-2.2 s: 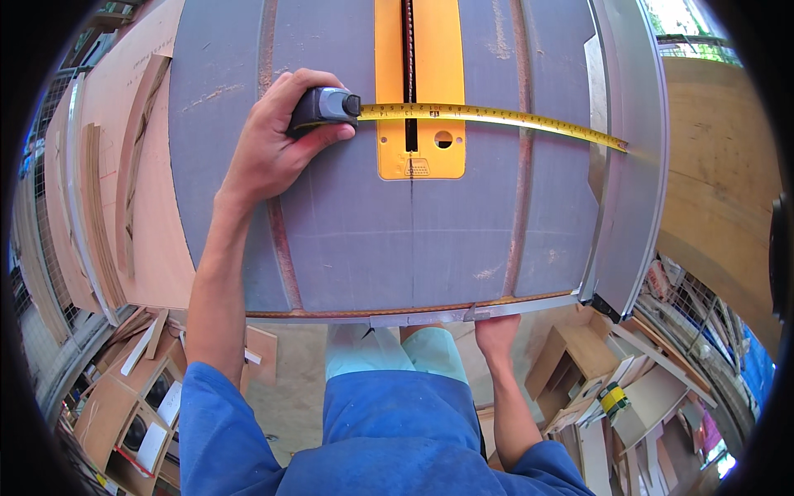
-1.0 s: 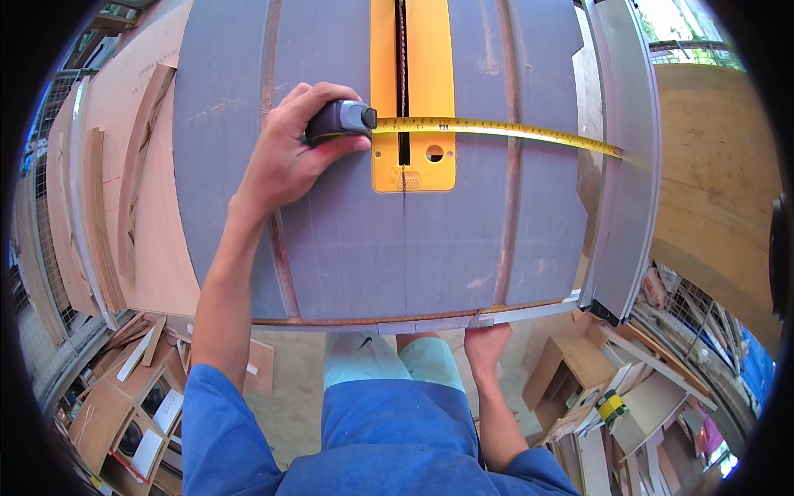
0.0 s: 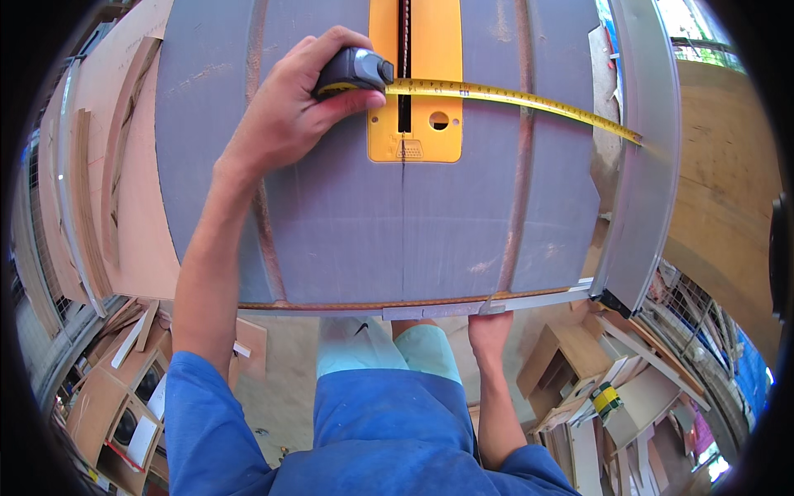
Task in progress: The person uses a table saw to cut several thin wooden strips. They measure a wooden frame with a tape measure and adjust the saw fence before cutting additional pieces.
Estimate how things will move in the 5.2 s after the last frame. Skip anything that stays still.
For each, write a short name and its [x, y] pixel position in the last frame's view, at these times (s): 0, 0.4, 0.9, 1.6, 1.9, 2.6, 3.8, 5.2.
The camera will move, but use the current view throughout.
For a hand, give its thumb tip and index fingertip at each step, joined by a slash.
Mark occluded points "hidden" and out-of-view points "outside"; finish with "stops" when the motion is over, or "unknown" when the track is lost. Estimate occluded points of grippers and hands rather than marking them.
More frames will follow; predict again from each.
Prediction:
grey and yellow tape measure: [354, 73] [349, 70] [351, 68] [350, 67] [351, 68] [348, 69] [351, 70] [127, 288]
left hand: [376, 98]/[368, 58] [373, 101]/[367, 56] [378, 98]/[365, 50] [383, 89]/[365, 50] [383, 94]/[368, 51] [379, 96]/[362, 52] [381, 96]/[363, 50] [117, 298]/[118, 259]
right hand: [472, 299]/[482, 289] [469, 303]/[482, 287] [473, 302]/[481, 294] [471, 308]/[477, 300] [469, 307]/[476, 302] [469, 311]/[474, 301] [469, 309]/[475, 302] [434, 248]/[424, 232]

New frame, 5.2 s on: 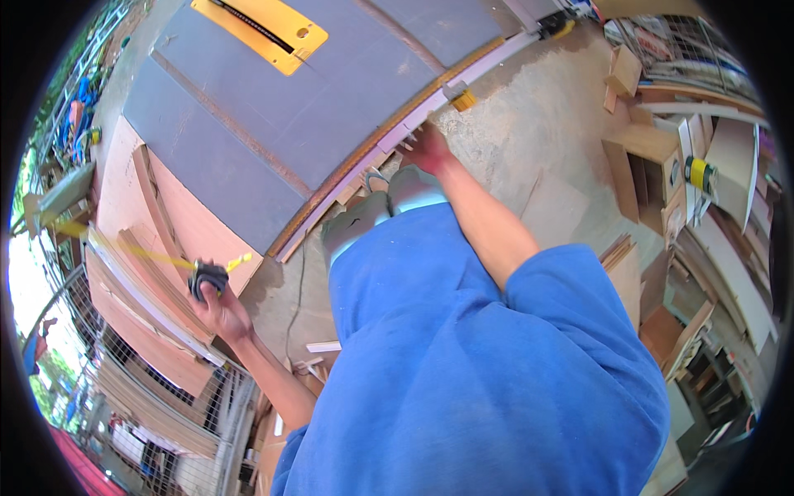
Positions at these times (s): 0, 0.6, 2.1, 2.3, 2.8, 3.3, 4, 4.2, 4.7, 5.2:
grey and yellow tape measure: [208, 280] [216, 289] [409, 414] [391, 423] [309, 365] [313, 400] [166, 322] [179, 339] [169, 331] [169, 331]
reddish-brown wooden strip: [158, 208] [158, 208] [158, 208] [158, 208] [158, 208] [158, 208] [158, 208] [158, 208] [158, 208] [220, 198]
left hand: [202, 286]/[195, 269] [207, 277]/[205, 273] [393, 424]/[397, 416] [376, 436]/[376, 426] [304, 355]/[302, 355] [308, 392]/[303, 395] [168, 289]/[165, 301] [165, 303]/[159, 314] [189, 244]/[163, 261] [242, 264]/[221, 256]
right hand: [418, 116]/[405, 114] [371, 142]/[362, 145] [422, 17]/[419, 3] [448, 57]/[450, 48] [344, 165]/[328, 170] [364, 128]/[348, 123] [450, 207]/[452, 202] [497, 218]/[498, 218] [478, 258]/[481, 254] [496, 233]/[496, 229]

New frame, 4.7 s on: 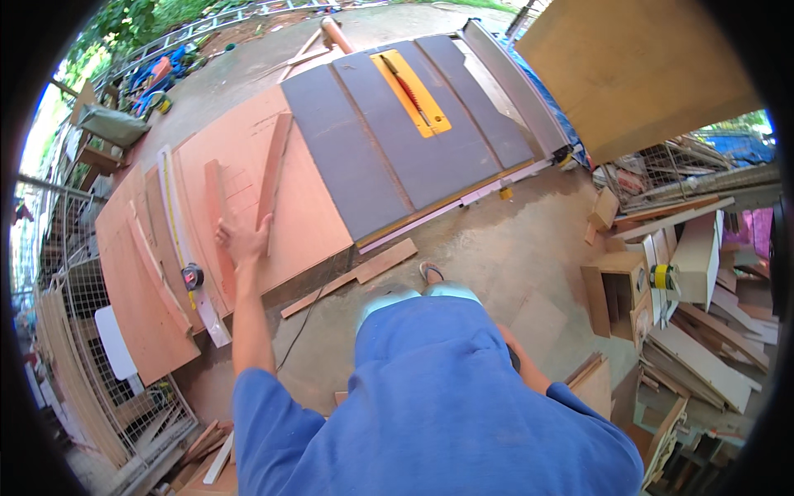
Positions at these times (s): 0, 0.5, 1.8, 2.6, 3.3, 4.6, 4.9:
reddish-brown wooden strip: [272, 174] [352, 180] [484, 126] [481, 125] stops
left hand: [263, 217]/[229, 215] [325, 244]/[314, 227] [430, 155]/[421, 154] [430, 170]/[411, 157] [442, 185]/[427, 175] [436, 248]/[429, 244] [426, 247]/[419, 244]
right hand: [483, 327]/[483, 328] [507, 293]/[505, 293] [509, 161]/[508, 157] [486, 132]/[480, 116] stops

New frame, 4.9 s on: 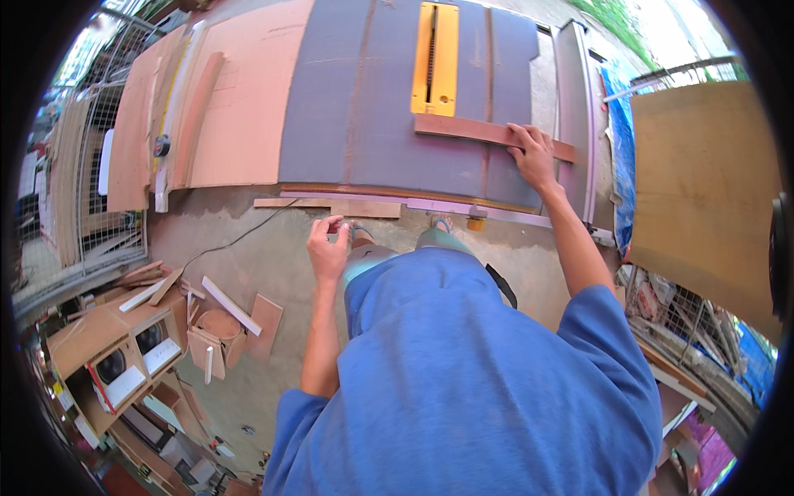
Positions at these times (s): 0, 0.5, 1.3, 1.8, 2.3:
reddish-brown wooden strip: [499, 134] [496, 138] [501, 138] [499, 138] [500, 186]
left hand: [345, 226]/[342, 218] [467, 155]/[471, 136] [473, 143]/[489, 131] [479, 145]/[491, 131] [460, 200]/[460, 181]
right hand: [512, 149]/[511, 125] [497, 148]/[499, 126] [507, 150]/[509, 131] [510, 152]/[511, 131] [496, 189]/[490, 179]

